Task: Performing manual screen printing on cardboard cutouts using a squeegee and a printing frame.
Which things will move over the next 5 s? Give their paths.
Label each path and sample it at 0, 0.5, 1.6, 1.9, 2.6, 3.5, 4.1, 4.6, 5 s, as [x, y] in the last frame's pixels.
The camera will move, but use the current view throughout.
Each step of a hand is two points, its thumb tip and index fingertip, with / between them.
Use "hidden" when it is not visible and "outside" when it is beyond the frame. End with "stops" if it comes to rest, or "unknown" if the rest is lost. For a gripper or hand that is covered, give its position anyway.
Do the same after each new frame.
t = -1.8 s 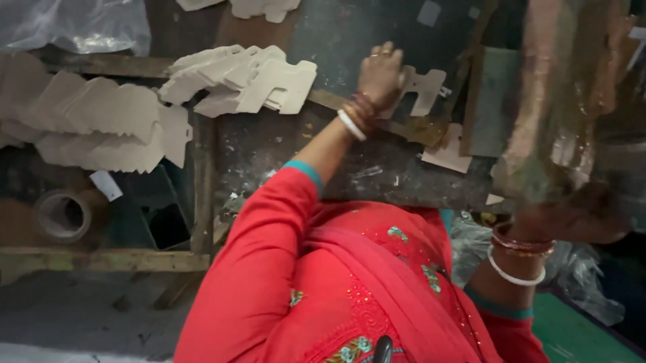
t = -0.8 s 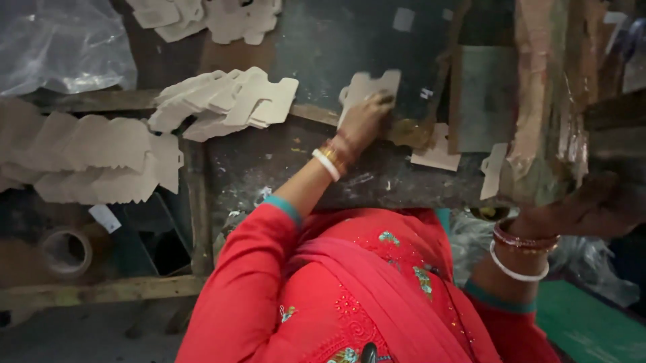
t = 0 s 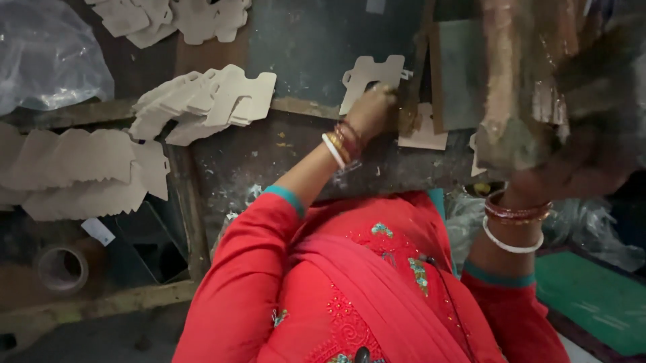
wooden screen printing frame: [535, 81] [442, 72] [444, 63] [438, 53] [547, 32] hidden hidden [539, 57] [527, 77]
flat squeegee: [601, 86] [447, 103] [368, 121] [384, 125] [604, 82] hidden hidden hidden [591, 93]
H-shaped cardboard cutout: [242, 93] [242, 93] [242, 93] [242, 93] [242, 93] [242, 93] [227, 92] [262, 104] [360, 68]
left hand: [386, 105]/[397, 101] [332, 171]/[315, 160] [335, 170]/[313, 161] [336, 165]/[320, 158] [369, 60]/[364, 53] [352, 61]/[349, 56] [261, 121]/[263, 109] [288, 114]/[289, 110] [376, 83]/[387, 77]
right hand: [580, 129]/[595, 119] [460, 116]/[449, 103] [374, 133]/[360, 124] [399, 145]/[390, 127] [564, 98]/[593, 112] unknown

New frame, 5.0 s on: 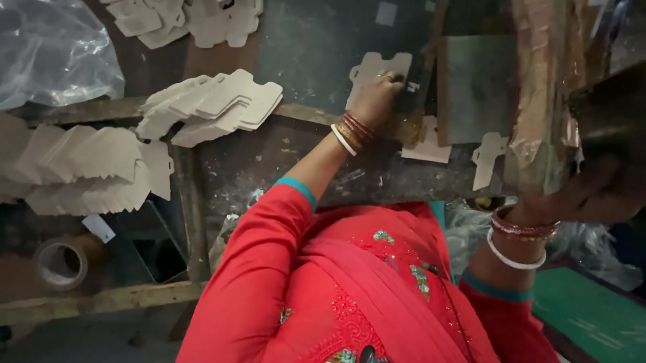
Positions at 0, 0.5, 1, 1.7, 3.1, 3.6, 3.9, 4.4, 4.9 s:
wooden screen printing frame: [550, 96] [553, 97] [466, 69] [454, 72] [459, 69] [460, 66] [464, 64] [461, 67] [514, 81]
flat squeegee: [614, 116] [619, 119] [435, 121] [380, 53] [384, 46] [378, 125] [384, 47] [385, 146] hidden
H-shaped cardboard cutout: [378, 77] [388, 91] hidden hidden hidden hidden hidden hidden [388, 81]
left hand: [390, 92]/[401, 86] [395, 105]/[409, 101] [351, 151]/[353, 144] [346, 170]/[329, 155] [347, 170]/[326, 155] [347, 167]/[324, 155] [347, 169]/[321, 155] [347, 171]/[320, 158] [367, 89]/[372, 78]
right hand: [532, 129]/[607, 126] [612, 151]/[633, 120] [450, 139]/[447, 123] [394, 60]/[392, 52] [389, 53]/[390, 41] [391, 136]/[386, 122] [393, 63]/[385, 52] [391, 160]/[379, 144] [551, 144]/[568, 130]

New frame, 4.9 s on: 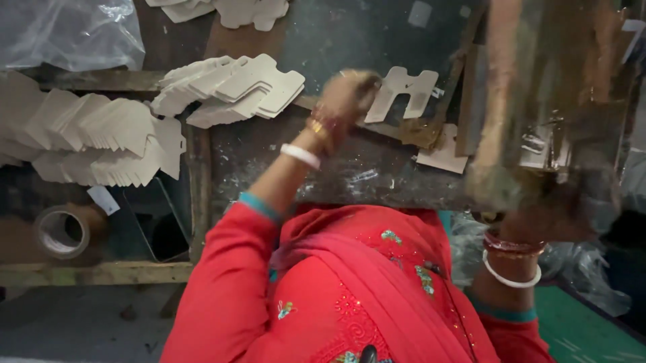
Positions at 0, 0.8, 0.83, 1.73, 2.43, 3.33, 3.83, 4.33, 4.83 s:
wooden screen printing frame: [535, 106] [567, 72] [571, 72] [553, 84] [538, 91] [583, 118] [560, 98] [568, 94] [564, 109]
flat squeegee: hidden hidden hidden [594, 142] [594, 132] [640, 159] [622, 125] [634, 120] [633, 132]
H-shaped cardboard cutout: [262, 82] [258, 80] [259, 76] [286, 87] [283, 69] [397, 92] [392, 88] [404, 121] [400, 115]
left hand: [381, 97]/[386, 86] [274, 113]/[276, 91] [272, 114]/[275, 94] [306, 100]/[304, 95] [293, 81]/[290, 78] [407, 116]/[416, 116] [406, 125]/[415, 118] [419, 224]/[446, 195] [387, 116]/[384, 98]
right hand: [567, 173]/[585, 160] [587, 151]/[591, 133] [588, 153]/[592, 134] [606, 159]/[618, 135] [553, 151]/[579, 132] [602, 176]/[623, 148] [614, 176]/[624, 143] [619, 161]/outside [626, 169]/outside

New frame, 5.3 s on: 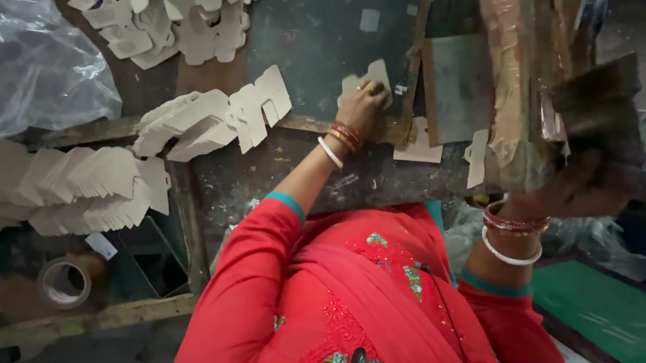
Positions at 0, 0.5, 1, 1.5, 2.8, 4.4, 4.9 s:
wooden screen printing frame: [525, 96] [527, 104] [528, 96] [443, 73] [441, 69] hidden hidden
flat squeegee: [596, 106] [598, 114] [594, 97] [406, 124] [371, 144] hidden hidden
H-shaped cardboard cutout: [261, 101] [261, 101] [261, 101] [261, 101] [261, 101] [260, 89] [363, 72]
left hand: [383, 104]/[387, 96] [381, 110]/[396, 105] [383, 113]/[396, 107] [328, 162]/[326, 159] [335, 176]/[310, 171] [282, 97]/[278, 93] [373, 91]/[385, 89]
right hand: [580, 140]/[591, 121] [596, 151]/[607, 131] [576, 136]/[590, 123] [421, 136]/[423, 125] [382, 162]/[370, 143] unknown

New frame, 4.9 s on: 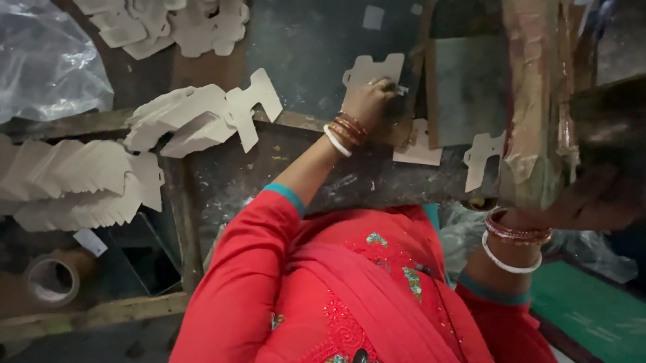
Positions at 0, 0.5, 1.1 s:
wooden screen printing frame: hidden [550, 110] [443, 76]
flat squeegee: hidden [617, 133] [372, 125]
H-shaped cardboard cutout: [372, 79] [373, 98] hidden
left hand: [380, 98]/[392, 96] [383, 115]/[395, 112] [335, 180]/[312, 168]

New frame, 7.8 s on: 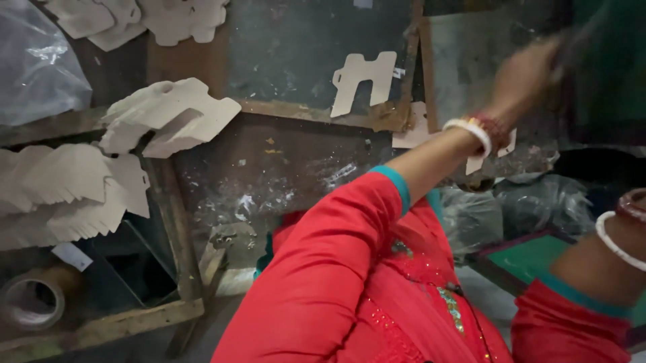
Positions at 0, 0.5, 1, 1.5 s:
wooden screen printing frame: hidden [581, 42] [522, 60] [368, 74]
H-shaped cardboard cutout: hidden [516, 120] [149, 109] [128, 110]
left hand: [576, 62]/[572, 50] [519, 99]/[521, 94] [190, 156]/[185, 126] [259, 190]/[242, 167]

